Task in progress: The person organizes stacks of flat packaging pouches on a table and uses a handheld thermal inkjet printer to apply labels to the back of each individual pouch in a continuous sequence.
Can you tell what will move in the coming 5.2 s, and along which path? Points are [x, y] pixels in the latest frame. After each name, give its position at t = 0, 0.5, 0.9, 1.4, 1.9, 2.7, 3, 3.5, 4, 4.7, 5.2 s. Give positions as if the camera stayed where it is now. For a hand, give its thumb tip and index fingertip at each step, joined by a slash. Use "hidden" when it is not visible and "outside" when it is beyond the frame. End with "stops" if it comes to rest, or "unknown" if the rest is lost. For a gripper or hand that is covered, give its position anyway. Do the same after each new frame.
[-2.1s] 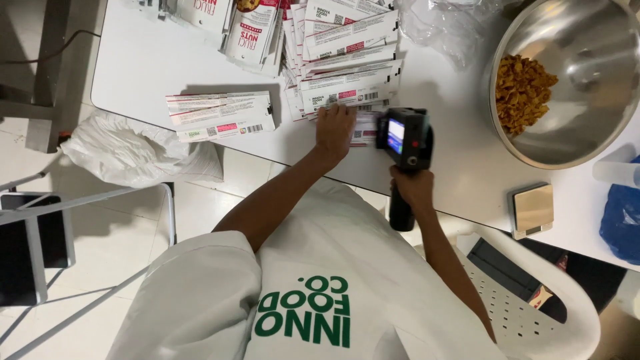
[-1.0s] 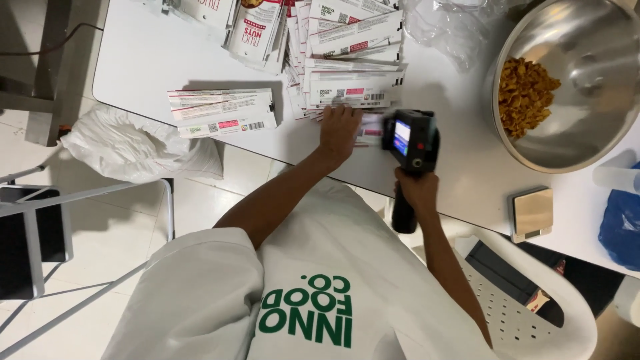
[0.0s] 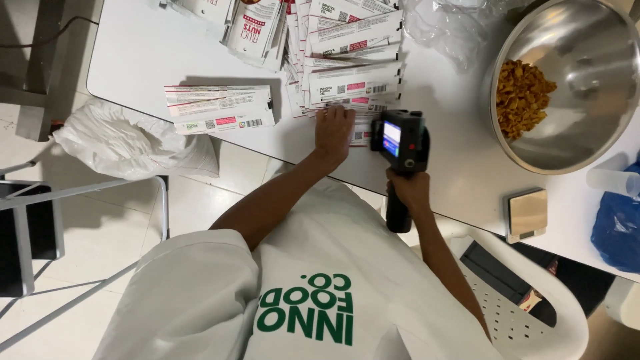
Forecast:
black handheld inkjet printer: [402, 150] [398, 150] [408, 149] [411, 150] [411, 150] [418, 148] [435, 156] [445, 168] [424, 176] [412, 167] [395, 161]
white flat packaging pouch: [358, 128] [355, 85] hidden hidden hidden hidden hidden hidden hidden hidden hidden
bunch of white packaging pouches: hidden hidden hidden hidden [351, 91] [351, 91] [355, 83] [349, 65] [349, 65] [349, 65] hidden
white flat packaging pouch: hidden hidden hidden hidden hidden hidden [369, 133] [391, 107] [379, 88] stops
white flat packaging pouch: hidden hidden hidden hidden hidden hidden hidden [376, 138] [376, 138] [362, 146] [345, 84]
left hand: [344, 118]/[349, 117] [344, 120]/[349, 119] [351, 125]/[350, 104] [345, 119]/[348, 101] [334, 111]/[341, 98] [347, 124]/[351, 125] [324, 94]/[334, 78] [369, 128]/[371, 107] [365, 116]/[365, 102] [341, 142]/[343, 136] [342, 141]/[348, 129]
right hand: [384, 176]/[388, 180] [384, 174]/[388, 181] [390, 176]/[395, 181] [392, 176]/[397, 181] [392, 176]/[396, 180] [404, 173]/[407, 177] [418, 181]/[421, 183] [416, 191]/[423, 192] [399, 197]/[401, 203] [394, 191]/[399, 195] [383, 186]/[386, 190]

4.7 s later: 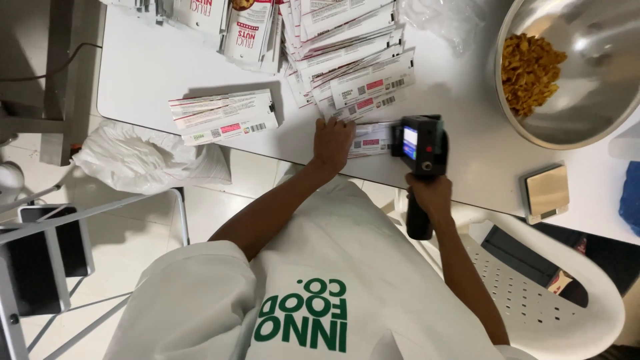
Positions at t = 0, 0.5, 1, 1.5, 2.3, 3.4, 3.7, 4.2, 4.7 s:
black handheld inkjet printer: [421, 155] [403, 150] [402, 152] [409, 152] [435, 146] [437, 141] [409, 146] [448, 143] [414, 152]
white flat packaging pouch: [368, 138] [346, 78] [346, 78] hidden hidden hidden hidden hidden hidden
white flat packaging pouch: hidden hidden hidden hidden hidden [374, 128] [352, 95] [361, 96] hidden
left hand: [347, 137]/[349, 131] [348, 135]/[353, 123] [349, 145]/[350, 129] [357, 146]/[353, 124] [351, 136]/[352, 134] [356, 139]/[354, 131] [354, 146]/[354, 134] [337, 119]/[337, 101] [357, 148]/[360, 134]
right hand: [405, 180]/[410, 184] [393, 176]/[397, 181] [392, 178]/[397, 182] [397, 178]/[401, 183] [421, 173]/[426, 179] [421, 169]/[429, 175] [405, 173]/[410, 176] [430, 174]/[426, 170] [402, 181]/[405, 182]

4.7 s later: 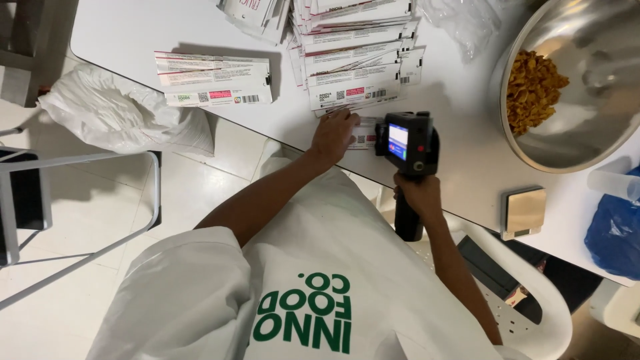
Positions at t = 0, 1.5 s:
left hand: [351, 140]/[357, 126] [350, 130]/[356, 112]

